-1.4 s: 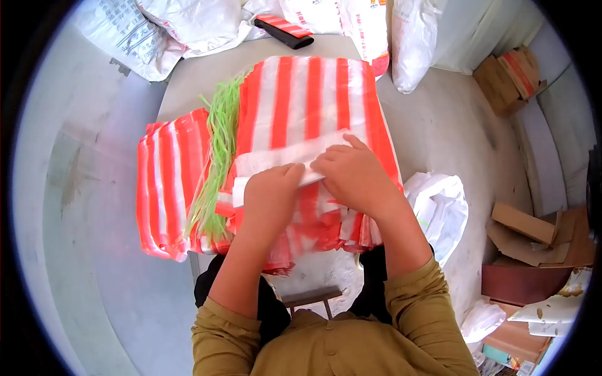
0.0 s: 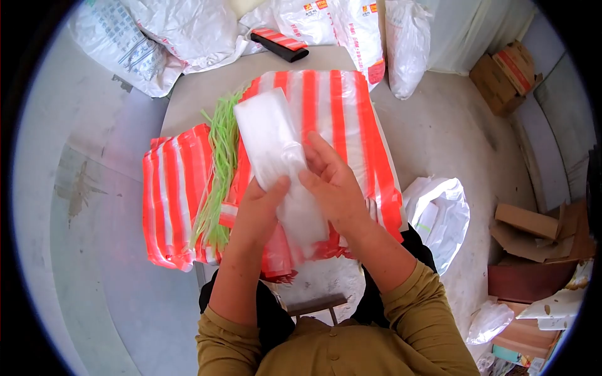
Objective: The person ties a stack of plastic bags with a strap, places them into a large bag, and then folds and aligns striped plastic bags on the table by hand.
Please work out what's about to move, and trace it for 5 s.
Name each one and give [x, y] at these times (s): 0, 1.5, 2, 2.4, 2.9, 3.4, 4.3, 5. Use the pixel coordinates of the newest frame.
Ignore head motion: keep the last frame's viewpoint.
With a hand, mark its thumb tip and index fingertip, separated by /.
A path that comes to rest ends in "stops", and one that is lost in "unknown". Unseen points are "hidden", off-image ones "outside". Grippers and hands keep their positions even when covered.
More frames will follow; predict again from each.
folded stack of white plastic bags: [280, 169] [306, 177] [304, 185] [312, 180] [316, 172] [333, 165] [345, 151] [292, 180]
left hand: [283, 176]/[285, 160] [297, 187]/[303, 181] [311, 192]/[329, 205] [312, 209]/[312, 189] [315, 218]/[311, 190] [319, 230]/[325, 199] [197, 198]/[192, 196] [239, 200]/[241, 192]
right hand: [299, 172]/[308, 137] [326, 167]/[314, 154] [299, 195]/[299, 148] [305, 174]/[315, 145] [310, 172]/[320, 149] [325, 159]/[335, 137] [340, 158]/[349, 135] [293, 207]/[290, 166]

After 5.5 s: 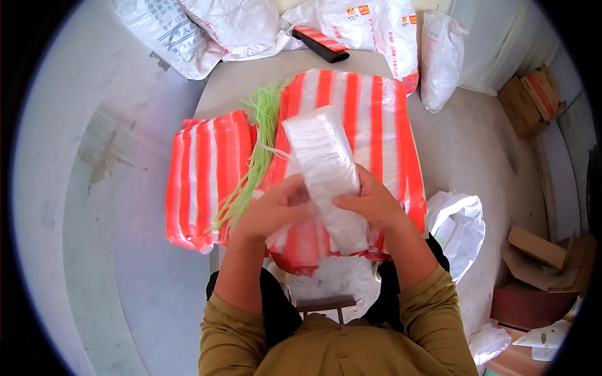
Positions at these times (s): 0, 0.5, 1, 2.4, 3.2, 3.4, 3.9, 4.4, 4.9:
folded stack of white plastic bags: [327, 177] [313, 179] [334, 183] [346, 207] [352, 203] [352, 202] [353, 199] stops
thin white tying strap: [280, 154] [344, 196] [385, 198] [289, 191] [294, 177] [297, 178] [300, 188] stops
left hand: [316, 207]/[325, 183] [301, 185]/[306, 163] [322, 178]/[323, 170] [337, 180]/[342, 180] [320, 166]/[331, 171] [322, 170]/[332, 172] [339, 181]/[337, 179] [337, 178]/[333, 181] [339, 180]/[336, 184]
right hand: [333, 201]/[328, 167] [349, 205]/[343, 190] [408, 202]/[408, 209] [331, 182]/[323, 171] [340, 195]/[331, 187] [343, 181]/[337, 178] [348, 175]/[345, 170] [357, 183]/[342, 164] [358, 188]/[351, 185]

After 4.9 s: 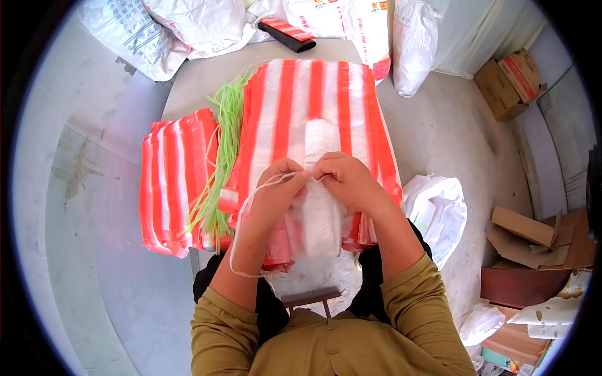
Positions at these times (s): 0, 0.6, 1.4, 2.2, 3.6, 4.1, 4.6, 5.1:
folded stack of white plastic bags: [319, 191] [319, 193] [325, 189] [325, 189] [325, 189] [338, 189] stops
thin white tying strap: [267, 183] [266, 181] [284, 188] [303, 183] [304, 200] [348, 188] [330, 185] [321, 182]
left hand: [305, 172]/[302, 176] [300, 168]/[300, 173] [286, 168]/[283, 175] [306, 188]/[306, 177] [327, 189]/[320, 190] [330, 190]/[342, 177] [321, 186]/[324, 175] [321, 184]/[319, 174]
right hand: [325, 179]/[317, 176] [316, 183]/[311, 177] [331, 188]/[328, 183] [339, 181]/[340, 178] [324, 187]/[326, 181] [332, 183]/[328, 180] [327, 189]/[325, 178] [332, 186]/[328, 174]

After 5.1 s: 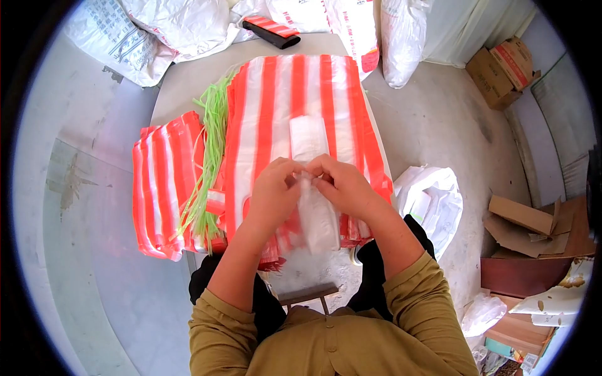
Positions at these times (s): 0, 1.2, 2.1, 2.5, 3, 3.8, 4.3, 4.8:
thin white tying strap: [305, 179] [303, 190] [275, 186] [273, 186] [260, 186] [240, 180] [289, 143] [284, 140]
left hand: [305, 181]/[302, 171] [308, 186]/[313, 178] [295, 170]/[297, 171] [293, 170]/[295, 162] [283, 165]/[285, 161] [258, 147]/[262, 129] [298, 173]/[300, 166] [301, 177]/[301, 179]
right hand: [316, 182]/[311, 171] [304, 179]/[303, 177] [311, 182]/[307, 168] [308, 175]/[308, 170] [306, 176]/[304, 174] [303, 183]/[306, 181] [305, 174]/[312, 171] [307, 176]/[309, 161]

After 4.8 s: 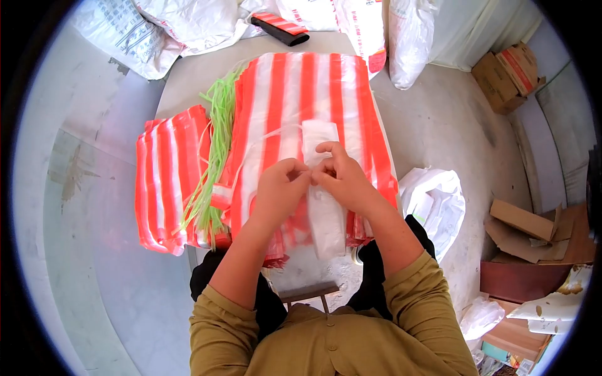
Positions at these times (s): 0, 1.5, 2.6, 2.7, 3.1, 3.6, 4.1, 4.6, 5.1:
folded stack of white plastic bags: [323, 192] [325, 190] [324, 192] [324, 192] [325, 191] [322, 188] [322, 187] [322, 184] [320, 180]
thin white tying strap: [293, 136] [283, 153] [287, 157] [287, 157] [290, 157] [304, 171] [312, 176] stops
left hand: [309, 174]/[309, 176] [309, 173]/[309, 178] [307, 175]/[307, 177] [307, 176]/[308, 177] [305, 175]/[308, 177] [297, 173]/[296, 175] [298, 174]/[297, 174] [294, 169]/[288, 172] [298, 184]/[294, 176]
right hand: [316, 174]/[317, 159] [318, 176]/[316, 163] [324, 182]/[324, 177] [325, 182]/[325, 176] [325, 183]/[322, 181] [329, 196]/[340, 191] [329, 188]/[336, 187] [347, 193]/[353, 193] [332, 181]/[332, 159]

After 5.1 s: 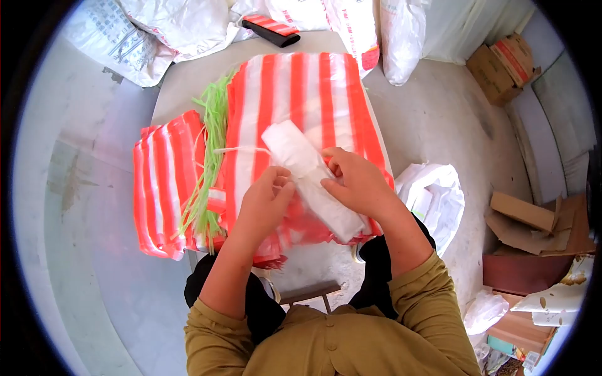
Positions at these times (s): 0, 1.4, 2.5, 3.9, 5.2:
folded stack of white plastic bags: [312, 180] [295, 173] [424, 213] [403, 207] [409, 204]
thin white tying strap: [307, 175] [300, 175] [430, 210] hidden hidden
left hand: [291, 185]/[287, 177] [263, 147]/[285, 139] [298, 179]/[296, 153] unknown
right hand: [325, 181]/[324, 158] [332, 210]/[325, 187] [426, 228]/[427, 221] [396, 229]/[397, 217] [400, 225]/[403, 210]

